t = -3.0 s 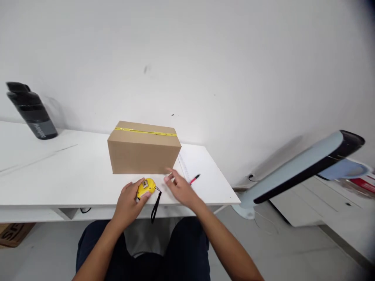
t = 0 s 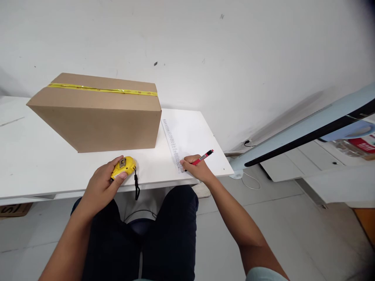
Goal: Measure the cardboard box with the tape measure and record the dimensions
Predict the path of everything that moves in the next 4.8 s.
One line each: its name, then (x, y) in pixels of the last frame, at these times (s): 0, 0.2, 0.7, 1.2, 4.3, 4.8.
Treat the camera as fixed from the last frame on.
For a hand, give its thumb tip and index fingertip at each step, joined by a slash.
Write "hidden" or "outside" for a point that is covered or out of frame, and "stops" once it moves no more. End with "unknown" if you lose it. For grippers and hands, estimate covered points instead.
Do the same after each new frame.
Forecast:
brown cardboard box with yellow tape: (101, 112) (101, 112) (101, 112) (101, 112) (100, 138) (97, 162)
red and black pen: (199, 160) (199, 160) (199, 160) (199, 160) (181, 148) (181, 148)
left hand: (124, 172)/(123, 157) (124, 173)/(122, 158) (124, 172)/(122, 158) (125, 172)/(123, 158) (118, 156)/(116, 128) (107, 194)/(120, 153)

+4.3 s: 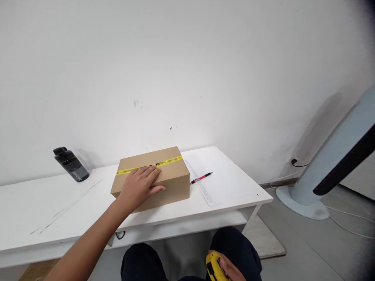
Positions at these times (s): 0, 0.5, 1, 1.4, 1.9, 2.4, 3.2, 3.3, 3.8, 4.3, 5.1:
brown cardboard box with yellow tape: (154, 178) (155, 191) (159, 191) (159, 191) (159, 191) (159, 191) (159, 191) (159, 191) (159, 191) (159, 191) (156, 189)
yellow tape measure: hidden hidden (206, 263) (190, 253) (210, 208) (227, 186) (219, 185) (219, 186) (219, 185) (224, 225) (192, 265)
left hand: (164, 187)/(161, 171) (163, 209)/(165, 185) (180, 248)/(180, 222) (175, 267)/(174, 254) (114, 205)/(112, 223) (109, 186)/(109, 198) (113, 185)/(112, 198) (113, 185)/(112, 198) (114, 184)/(113, 195) (138, 233)/(135, 255) (136, 203)/(132, 192)

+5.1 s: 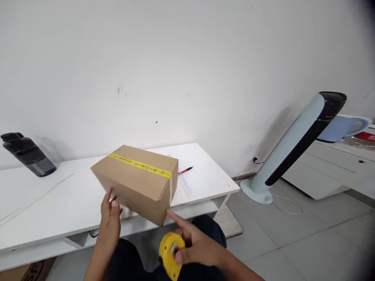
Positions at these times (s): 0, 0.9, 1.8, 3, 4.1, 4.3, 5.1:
brown cardboard box with yellow tape: (138, 183) (143, 180) (143, 180) (143, 180) (143, 180) (143, 180) (128, 171)
yellow tape measure: (172, 254) (189, 242) (193, 173) (186, 171) (187, 222) (185, 215) hidden
left hand: (115, 198)/(111, 186) (130, 225)/(105, 202) (95, 200)/(104, 191) (121, 203)/(123, 193) (159, 237)/(161, 236) (168, 233)/(167, 225) (148, 185)/(136, 169)
right hand: (176, 268)/(164, 209) (196, 249)/(183, 196) (195, 181)/(198, 161) (187, 178)/(186, 160) (191, 231)/(190, 200) (187, 228)/(185, 201) unknown

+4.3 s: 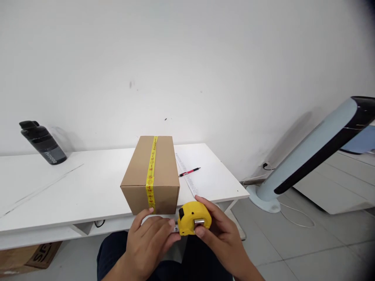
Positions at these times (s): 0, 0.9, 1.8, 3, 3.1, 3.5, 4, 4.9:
brown cardboard box with yellow tape: (152, 174) (137, 167) (149, 181) (149, 181) (149, 181) (150, 179) (145, 186) (161, 185)
yellow tape measure: (194, 218) hidden (169, 253) (165, 229) (166, 227) (182, 212) (219, 215) (202, 229)
left hand: (176, 234)/(175, 226) (156, 182)/(146, 165) (133, 237)/(133, 224) (148, 244)/(152, 243) (148, 245)/(150, 239) (115, 216)/(114, 200) (88, 269)/(86, 205) (155, 203)/(161, 202)

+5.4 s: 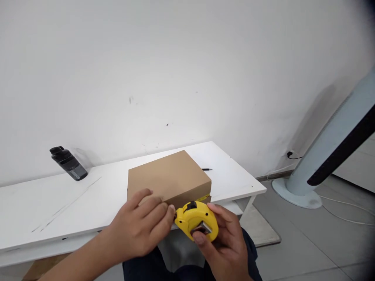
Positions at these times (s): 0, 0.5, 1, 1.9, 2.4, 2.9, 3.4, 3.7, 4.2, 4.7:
yellow tape measure: (197, 220) (198, 220) (178, 214) (184, 215) (189, 256) (182, 238) (165, 237) (207, 197) (238, 168) (214, 156)
left hand: (167, 217)/(172, 213) (147, 165)/(153, 165) (152, 166)/(156, 167) (154, 165)/(154, 168) (154, 164)/(154, 170) (151, 162)/(150, 167) (142, 211)/(139, 210) unknown
right hand: (194, 231)/(205, 207) (190, 228)/(199, 216) (173, 220)/(171, 210) (176, 226)/(180, 209) unknown

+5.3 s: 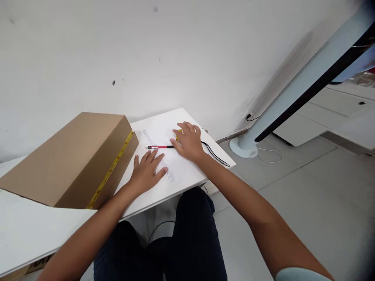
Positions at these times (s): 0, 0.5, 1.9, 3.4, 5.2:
yellow tape measure: (179, 137) (176, 144) stops
red and black pen: (161, 147) (184, 135) (171, 178) hidden (159, 147)
white sheet of paper with handwriting: (171, 153) (163, 156) (158, 163) stops
left hand: (166, 167)/(163, 155) (163, 176)/(161, 157) (160, 185)/(160, 158) (161, 186)/(160, 159) (147, 163)/(145, 156)
right hand: (173, 138)/(173, 132) (172, 144)/(177, 145) (154, 184)/(169, 193) unknown

